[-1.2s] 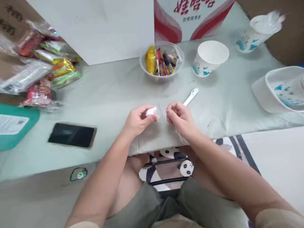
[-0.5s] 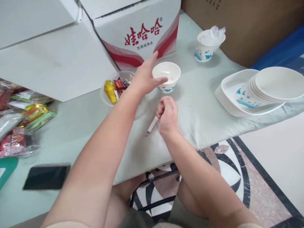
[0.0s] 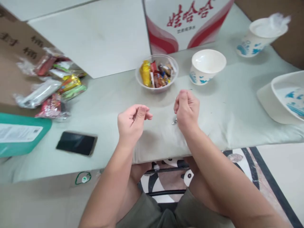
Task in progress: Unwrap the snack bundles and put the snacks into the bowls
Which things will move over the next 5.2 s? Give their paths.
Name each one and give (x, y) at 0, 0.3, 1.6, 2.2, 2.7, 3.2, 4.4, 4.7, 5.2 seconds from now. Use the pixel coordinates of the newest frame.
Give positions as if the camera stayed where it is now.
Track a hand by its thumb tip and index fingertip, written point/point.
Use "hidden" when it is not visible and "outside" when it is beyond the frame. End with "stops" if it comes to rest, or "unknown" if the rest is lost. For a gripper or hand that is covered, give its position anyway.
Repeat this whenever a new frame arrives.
clear plastic wrap of the red snack bundle: (53, 107) (53, 107) (125, 116) (152, 121) (152, 118) (147, 116) stops
white utility knife: (175, 121) (175, 121) (175, 121) (175, 121) (175, 121) (175, 121) (159, 129) (160, 130) (160, 140)
left hand: (147, 103)/(149, 110) (96, 111)/(107, 113) (92, 114)/(90, 114) (139, 104)/(145, 110) (154, 139)/(155, 110) (148, 131)/(142, 117) (145, 126)/(143, 115) (150, 129)/(148, 118) (152, 130)/(145, 119)
right hand: (181, 85)/(178, 103) (151, 120)/(150, 122) unknown

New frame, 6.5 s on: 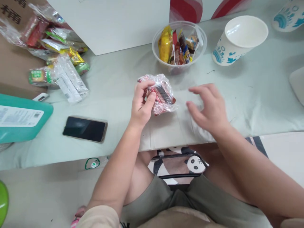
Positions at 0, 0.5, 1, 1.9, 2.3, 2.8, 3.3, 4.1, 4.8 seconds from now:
clear plastic wrap of the red snack bundle: (159, 94) (164, 96) (163, 98) (159, 132) (162, 131) (164, 122) (164, 111) (167, 109) (151, 110)
narrow red snack bar: hidden hidden hidden (165, 111) (167, 109) (161, 113) (159, 99) (164, 96) (152, 104)
white utility knife: (199, 110) (211, 102) stops
left hand: (156, 95)/(153, 86) (159, 96)/(151, 76) unknown
right hand: (187, 103)/(186, 91) (177, 111)/(176, 115) (172, 115)/(171, 117) (174, 113)/(176, 106) (177, 109)/(179, 107) (191, 90)/(192, 94) (177, 104)/(180, 101) (185, 100)/(184, 99) (176, 105)/(173, 102)

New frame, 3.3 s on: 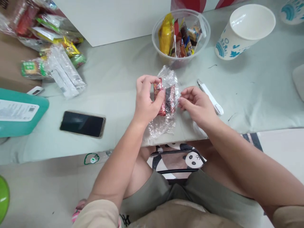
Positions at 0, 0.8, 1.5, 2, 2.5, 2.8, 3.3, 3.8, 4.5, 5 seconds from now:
clear plastic wrap of the red snack bundle: (164, 106) (166, 104) (151, 106) (156, 106) (158, 109) (159, 108) (160, 99) (157, 99) (158, 98) (160, 104)
narrow red snack bar: (159, 94) (164, 90) (151, 99) (151, 99) (151, 99) (151, 102) (146, 100) (152, 104) stops
left hand: (167, 92)/(161, 84) (165, 88)/(163, 97) (120, 87)/(120, 90) (144, 87)/(146, 82) (152, 91)/(148, 92) (148, 85)/(145, 93) (131, 81)/(131, 88) (135, 97)/(129, 75) (155, 123)/(163, 113) (150, 131)/(150, 133)
right hand: (177, 100)/(181, 96) (185, 95)/(185, 94) (176, 100)/(172, 97) (175, 93)/(169, 86) (180, 93)/(176, 86) (182, 88)/(179, 85) (196, 80)/(191, 81) (188, 108)/(175, 95) (189, 124)/(177, 117) (196, 122)/(193, 124)

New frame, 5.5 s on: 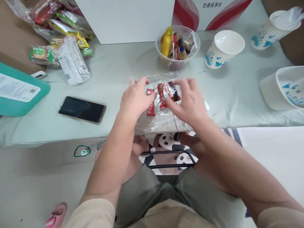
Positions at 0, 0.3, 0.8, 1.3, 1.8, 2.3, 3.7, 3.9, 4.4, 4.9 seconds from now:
clear plastic wrap of the red snack bundle: (157, 104) (157, 104) (157, 104) (157, 104) (157, 104) (157, 104) (157, 116) (156, 116) (164, 111) (157, 89)
narrow red snack bar: (151, 103) (150, 97) (154, 87) (161, 76) (180, 17) (172, 32) (167, 40) stops
brown-orange snack packet: (168, 93) (167, 93) (198, 73) (172, 74) (189, 21) (193, 39) stops
red snack packet: (163, 103) (165, 100) (190, 79) (169, 84) (182, 20) (179, 35) stops
left hand: (153, 94)/(149, 86) (148, 104)/(151, 93) (155, 87)/(150, 76) (180, 77)/(169, 66) (184, 32)/(184, 14) (181, 26)/(185, 20) (110, 114)/(105, 117) (136, 105)/(133, 94) (149, 91)/(144, 88) (138, 73)/(127, 77)
right hand: (168, 99)/(171, 87) (163, 107)/(161, 89) (188, 86)/(194, 70) (171, 93)/(180, 64) (184, 71)/(191, 53) (188, 70)/(194, 53) (177, 106)/(173, 101) (177, 106)/(172, 100) (189, 92)/(187, 85) (186, 88)/(187, 83)

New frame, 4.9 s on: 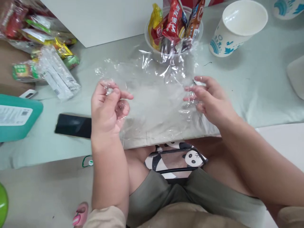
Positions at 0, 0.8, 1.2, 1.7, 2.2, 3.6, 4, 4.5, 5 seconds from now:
clear plastic wrap of the red snack bundle: (154, 95) (167, 97) (172, 109) (162, 108) (163, 104) (166, 104) (167, 100) (164, 104) (158, 104)
left hand: (125, 86)/(114, 91) (132, 95)/(131, 92) (125, 100)/(133, 102) (133, 103)/(127, 94) (137, 94)/(133, 91) (140, 106)/(132, 98) (137, 101)/(131, 97) (124, 90)/(123, 98) (132, 100)/(124, 97)
right hand: (190, 90)/(190, 82) (203, 80)/(204, 80) (221, 79)/(214, 90) (191, 98)/(196, 82) (195, 91)/(205, 90) (190, 94)/(198, 93) (197, 89)/(202, 83) (217, 74)/(206, 93) (184, 105)/(190, 102)

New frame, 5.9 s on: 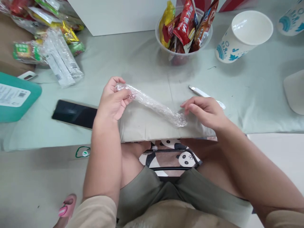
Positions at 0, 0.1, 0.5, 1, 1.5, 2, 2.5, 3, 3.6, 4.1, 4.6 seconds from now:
clear plastic wrap of the red snack bundle: (152, 104) (161, 111) (163, 116) (145, 107) (205, 94) (185, 104) (191, 103) (189, 108) (165, 125) (162, 113) (180, 103)
left hand: (135, 90)/(124, 84) (142, 95)/(132, 80) (156, 95)/(144, 72) (131, 78)/(135, 79) (156, 102)/(156, 105) (176, 135)/(173, 138) (167, 132)/(165, 135) (170, 138)/(167, 142) (167, 134)/(169, 141) (155, 92)/(162, 103) (173, 117)/(167, 124)
right hand: (183, 105)/(184, 113) (179, 103)/(180, 101) (159, 128)/(161, 126) (154, 145)/(155, 143) (205, 92)/(180, 82) (196, 82)/(183, 76) (228, 72)/(192, 75) (222, 77)/(196, 70) (181, 113)/(164, 106) (169, 134)/(154, 134) (184, 114)/(171, 93)

